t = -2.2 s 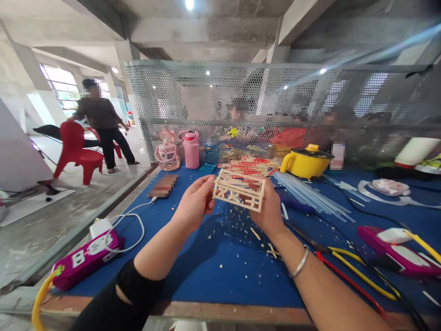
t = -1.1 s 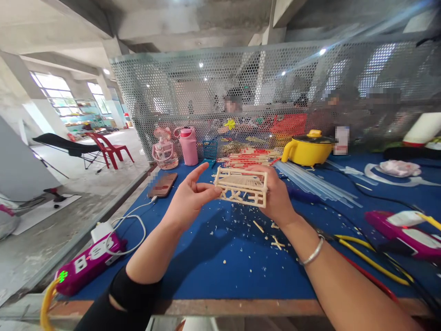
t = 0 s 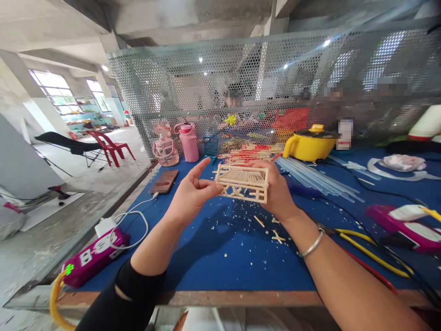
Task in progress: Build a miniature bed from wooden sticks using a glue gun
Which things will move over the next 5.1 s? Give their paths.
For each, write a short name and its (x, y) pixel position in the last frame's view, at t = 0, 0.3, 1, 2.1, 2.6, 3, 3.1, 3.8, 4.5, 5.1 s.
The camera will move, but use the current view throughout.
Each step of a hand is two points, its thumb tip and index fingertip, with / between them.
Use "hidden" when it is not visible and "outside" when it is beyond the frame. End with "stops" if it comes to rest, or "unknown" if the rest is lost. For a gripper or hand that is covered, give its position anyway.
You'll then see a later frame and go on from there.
miniature wooden stick bed: (242, 183) (243, 183) (238, 185) (237, 190) (239, 188) (239, 184) (239, 183) (240, 176) (232, 179) (243, 168)
left hand: (223, 186)/(208, 159) (224, 186)/(209, 158) (203, 168)/(204, 162) (220, 176)/(218, 177) (221, 179)/(214, 175) (210, 172)/(206, 175) (203, 168)/(201, 174) (199, 164)/(211, 176) (211, 171)/(215, 172) (221, 175)/(229, 172)
right hand: (248, 183)/(251, 168) (245, 185)/(250, 168) (241, 184)/(247, 171) (247, 174)/(252, 181) unknown

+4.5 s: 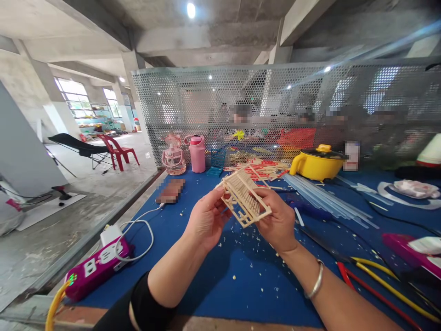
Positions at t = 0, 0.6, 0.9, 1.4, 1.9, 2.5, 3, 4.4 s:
miniature wooden stick bed: (245, 197) (257, 187) (267, 179) (273, 168) (285, 199) (262, 206) (265, 202) (267, 206)
left hand: (225, 187)/(227, 188) (236, 193)/(242, 189) (264, 204)/(264, 204) (244, 192)/(243, 194) (212, 164)/(235, 172) (229, 167)/(230, 161) (235, 164)/(237, 157) (232, 177)/(227, 166)
right hand: (248, 206)/(252, 208) (263, 199)/(264, 200) (269, 195)/(274, 198) (290, 183)/(264, 192) (285, 189)/(280, 186) (270, 201)/(265, 193) (274, 198)/(270, 189) (270, 197)/(268, 190)

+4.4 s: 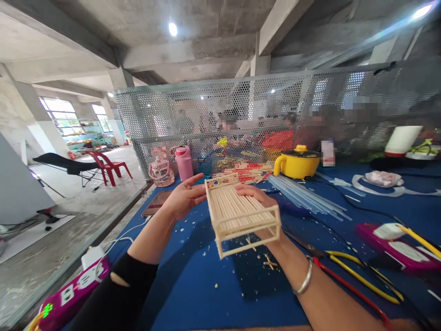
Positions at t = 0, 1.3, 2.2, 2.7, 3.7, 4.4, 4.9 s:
miniature wooden stick bed: (238, 210) (215, 225) (219, 230) (224, 222) (218, 223) (218, 219) (215, 225)
left hand: (207, 185)/(205, 175) (217, 217)/(220, 209) (214, 205)/(216, 213) (213, 201)/(227, 208) (217, 214)/(219, 208) (206, 203)/(207, 201) (210, 207)/(218, 207)
right hand: (240, 201)/(238, 195) (224, 208)/(212, 177) (228, 213)/(218, 203) (237, 208)/(231, 196) (232, 216)/(230, 198) (233, 216)/(231, 198) (228, 222)/(226, 201)

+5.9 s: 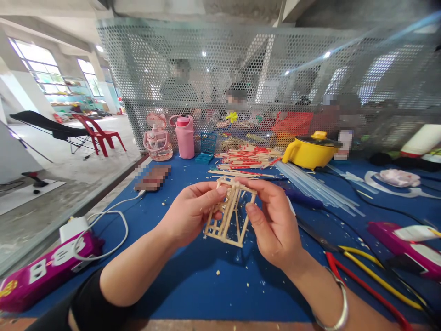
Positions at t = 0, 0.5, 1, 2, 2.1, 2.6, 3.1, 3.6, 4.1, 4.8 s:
miniature wooden stick bed: (231, 211) (230, 213) (228, 213) (231, 201) (227, 196) (231, 197) (220, 201) (220, 202) (224, 200) (225, 205)
left hand: (233, 191)/(233, 194) (236, 194)/(234, 198) (235, 192)/(237, 196) (233, 199)/(227, 197) (227, 194)/(223, 193) (226, 191)/(226, 190) (217, 184)/(218, 186) (219, 186)/(220, 190) (215, 183)/(221, 184) (221, 191)/(223, 192)
right hand: (248, 208)/(247, 182) (247, 211)/(246, 184) (244, 211)/(245, 185) (248, 204)/(257, 177) (251, 204)/(261, 174) (229, 205)/(235, 192) (221, 212)/(227, 196) (221, 214)/(225, 198) (223, 212)/(229, 197) (224, 217)/(228, 204)

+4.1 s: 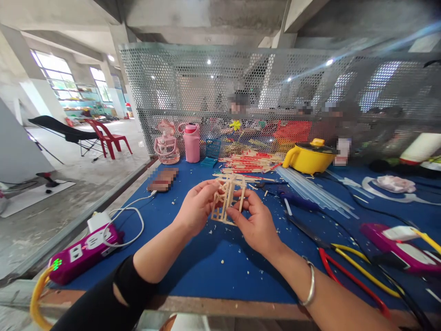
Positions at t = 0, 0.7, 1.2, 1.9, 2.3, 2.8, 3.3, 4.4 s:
miniature wooden stick bed: (229, 199) (230, 202) (230, 202) (238, 198) (234, 201) (231, 202) (232, 197) (233, 208)
left hand: (222, 184)/(226, 185) (226, 191)/(228, 192) (224, 191)/(226, 190) (231, 202)/(234, 186) (226, 196)/(231, 187) (227, 191)/(228, 191) (228, 186)/(233, 192) (212, 190)/(222, 180)
right hand: (228, 208)/(232, 196) (228, 212)/(232, 202) (229, 211)/(233, 199) (238, 202)/(242, 192) (234, 207)/(237, 196) (231, 211)/(233, 200) (232, 208)/(237, 200) (259, 185)/(247, 188)

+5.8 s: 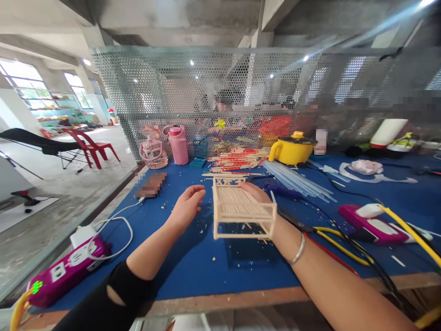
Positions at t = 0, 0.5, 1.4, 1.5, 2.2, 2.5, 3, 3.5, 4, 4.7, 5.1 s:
miniature wooden stick bed: (238, 207) (223, 233) (242, 188) (241, 188) (231, 176) (235, 175) (236, 172) (234, 177) (242, 175) (235, 177) (240, 174)
left hand: (207, 190)/(207, 187) (215, 193)/(206, 179) (211, 191)/(216, 210) (222, 202)/(224, 214) (217, 198)/(211, 205) (182, 167)/(203, 183) (186, 175)/(206, 179) (216, 194)/(215, 181) (163, 169)/(151, 161) (207, 192)/(211, 190) (193, 179)/(186, 171)
right hand: (238, 182)/(240, 187) (226, 190)/(227, 195) (269, 169)/(268, 171) (266, 171)/(267, 171) (227, 197)/(226, 187) (231, 194)/(232, 181) (232, 191)/(232, 178) (240, 178)/(237, 176) (249, 174)/(250, 172) (246, 176)/(240, 175) (250, 174)/(248, 172)

